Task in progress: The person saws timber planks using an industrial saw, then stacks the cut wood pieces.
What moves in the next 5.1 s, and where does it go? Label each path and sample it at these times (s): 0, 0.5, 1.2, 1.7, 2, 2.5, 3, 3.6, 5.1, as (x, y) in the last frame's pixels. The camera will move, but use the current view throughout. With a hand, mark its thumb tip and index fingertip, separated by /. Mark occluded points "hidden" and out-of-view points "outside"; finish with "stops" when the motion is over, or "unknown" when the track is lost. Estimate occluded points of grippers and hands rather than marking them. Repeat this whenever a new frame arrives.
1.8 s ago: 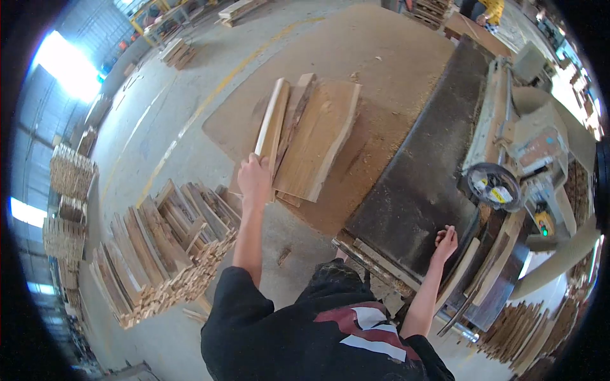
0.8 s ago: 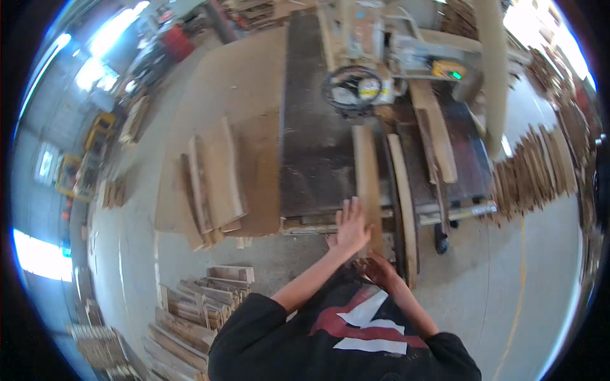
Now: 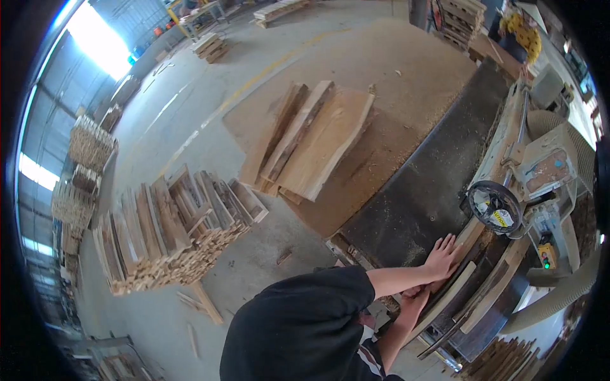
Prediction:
narrow light wooden plank: (463, 246) (470, 229) hidden hidden hidden hidden hidden hidden hidden
narrow tan wooden plank: (268, 141) (268, 141) (315, 191) (418, 283) (436, 282) (459, 255) (469, 243) (478, 227) hidden
bark-edged wooden plank: (297, 130) (297, 130) (297, 130) (297, 130) (297, 130) (297, 130) (297, 130) (298, 125) (404, 261)
left hand: (457, 265)/(461, 242) (396, 174)/(403, 166) (299, 196)/(320, 202) (406, 299)/(410, 287) (427, 298)/(437, 288) (461, 260)/(469, 250) (472, 233)/(475, 224) (281, 151)/(275, 143) (382, 302)/(392, 286)
right hand: (433, 282)/(422, 284) (466, 246)/(454, 247) (422, 256)/(418, 256) (354, 320)/(354, 312) (388, 324)/(377, 318) (427, 293)/(412, 290) (451, 267)/(435, 266) (474, 228)/(462, 229) (355, 322)/(363, 315)

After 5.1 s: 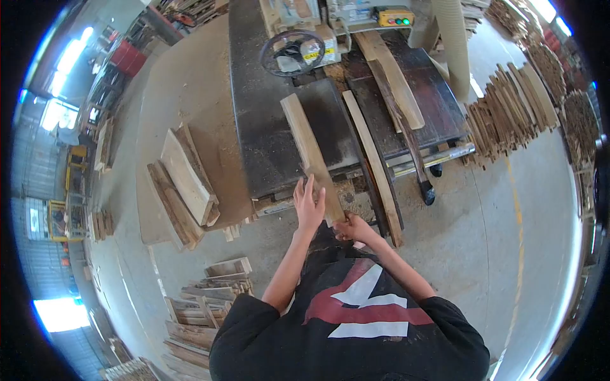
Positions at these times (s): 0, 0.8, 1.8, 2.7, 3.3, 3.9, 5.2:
bark-edged wooden plank: (311, 157) (324, 133) (332, 112) (332, 78) hidden hidden hidden
pale-edged wooden plank: (173, 205) (173, 205) (173, 205) (173, 205) (175, 207) (289, 145) (331, 100)
left hand: (324, 192)/(312, 176) (340, 149)/(334, 136) (341, 123)/(334, 111) (166, 211)/(152, 216) (185, 214)/(189, 217) (303, 185)/(295, 184) (327, 98)/(316, 88)
right hand: (333, 226)/(337, 217) (351, 182)/(353, 173) (347, 161)/(341, 177) (320, 80)/(314, 90) (323, 119)/(321, 123) (310, 214)/(314, 203) (333, 124)/(328, 135)

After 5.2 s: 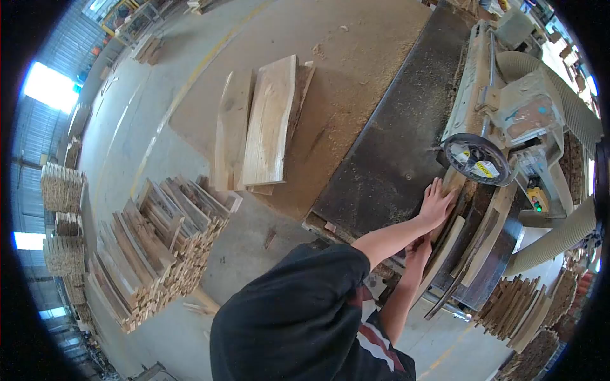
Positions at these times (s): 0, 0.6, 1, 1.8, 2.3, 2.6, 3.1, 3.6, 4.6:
pale-edged wooden plank: (444, 198) (459, 180) hidden hidden hidden hidden hidden hidden hidden
wide wooden plank with a dark knot: (232, 130) (232, 130) (222, 123) (349, 211) (412, 253) (426, 253) (436, 231) (447, 205) (448, 180)
left hand: (449, 207)/(452, 189) (236, 147)/(222, 137) (232, 149)/(208, 138) (312, 230)/(333, 222) (379, 289)/(389, 256) (394, 293)/(408, 254) (410, 271)/(422, 227) (427, 246)/(438, 199) (307, 127)/(301, 118)
right hand: (431, 230)/(419, 234) (459, 189)/(439, 190) (450, 190)/(437, 191) (369, 278)/(359, 270) (364, 296)/(362, 289) (383, 295)/(371, 296) (402, 270)/(387, 272) (416, 248)/(403, 250) (447, 198)/(439, 202)

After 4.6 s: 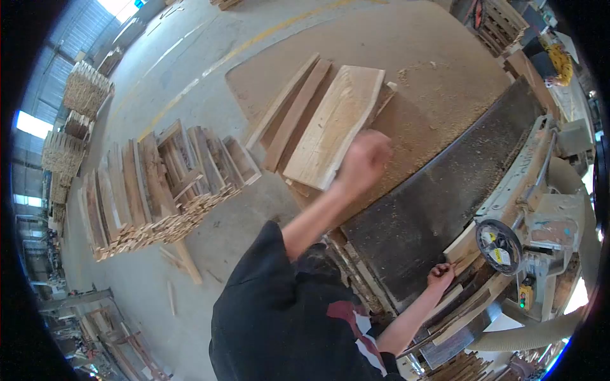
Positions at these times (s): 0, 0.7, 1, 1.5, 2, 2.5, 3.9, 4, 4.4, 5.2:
narrow dark brown plank: (296, 114) (298, 112) (347, 189) (412, 283) (446, 272) (467, 260) hidden hidden hidden hidden
thin pale wooden plank: (282, 99) (282, 99) (282, 99) (282, 99) (282, 99) (282, 99) (403, 272) (412, 280) (432, 278) (450, 278)
left hand: (384, 156)/(382, 145) (290, 121)/(308, 125) (339, 213)/(360, 224) (396, 307)/(401, 290) (453, 281)/(457, 264) (431, 197)/(437, 189) (392, 311)/(398, 296) (394, 315)/(403, 298) (427, 303)/(429, 285) (444, 290)/(445, 271)
right hand: (457, 264)/(449, 265) (419, 265)/(414, 261) (379, 308)/(374, 301) (352, 318)/(346, 314) (418, 299)/(407, 298) (458, 267)/(449, 267) (360, 329)/(356, 319) (364, 327)/(360, 320) (389, 317)/(375, 311) (408, 305)/(393, 304)

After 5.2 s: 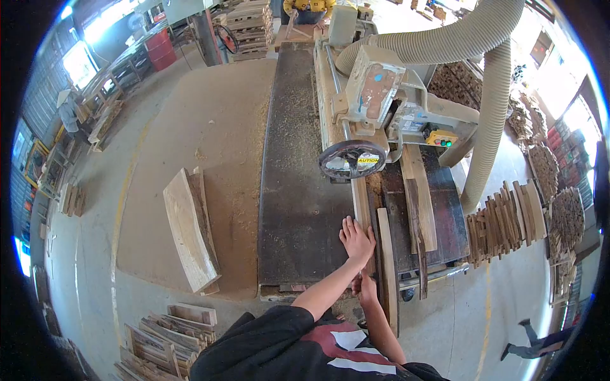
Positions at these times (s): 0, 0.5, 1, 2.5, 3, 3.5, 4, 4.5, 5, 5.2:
wide wooden plank with a dark knot: hidden hidden hidden (292, 132) (292, 132) (282, 137) (323, 221) (384, 274) (395, 247) (386, 230)
thin pale wooden plank: (362, 217) (363, 211) (362, 207) (362, 203) (362, 200) (358, 191) hidden hidden hidden hidden
left hand: (369, 228)/(353, 219) (368, 217)/(353, 208) (367, 211)/(352, 203) (367, 211)/(352, 203) (365, 205)/(352, 198) (285, 175)/(270, 164) (333, 272)/(316, 247) (364, 283)/(362, 267) (374, 247)/(366, 230) (372, 231)/(364, 214)
right hand: (364, 266)/(356, 279) (362, 256)/(356, 268) (363, 250)/(357, 262) (363, 250)/(355, 263) (364, 245)/(356, 257) (360, 199)/(349, 208) (335, 264)/(331, 270) (352, 319)/(345, 318) (366, 283)/(352, 295) (364, 268)/(350, 279)

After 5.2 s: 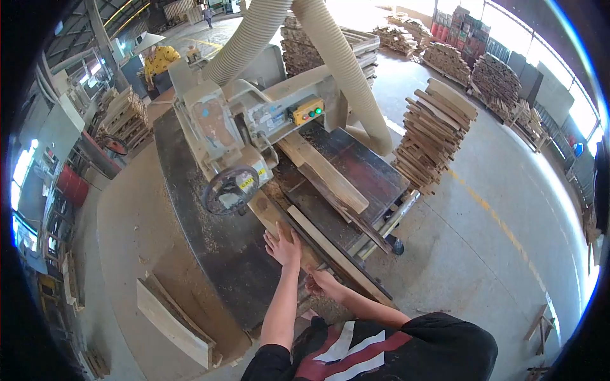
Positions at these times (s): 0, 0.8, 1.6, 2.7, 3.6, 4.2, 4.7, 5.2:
wide wooden plank with a dark knot: (280, 229) (257, 226) (250, 215) (280, 238) (247, 208) hidden hidden hidden
left hand: (293, 232)/(277, 223) (283, 229)/(257, 224) (277, 221)/(257, 224) (300, 253)/(282, 252) (263, 241)/(252, 229) outside outside outside
right hand: (308, 266)/(306, 282) (297, 254)/(295, 270) (298, 254)/(296, 268) (324, 282)/(324, 296) (268, 220)/(267, 232) (266, 213)/(269, 219) outside/(274, 377) outside

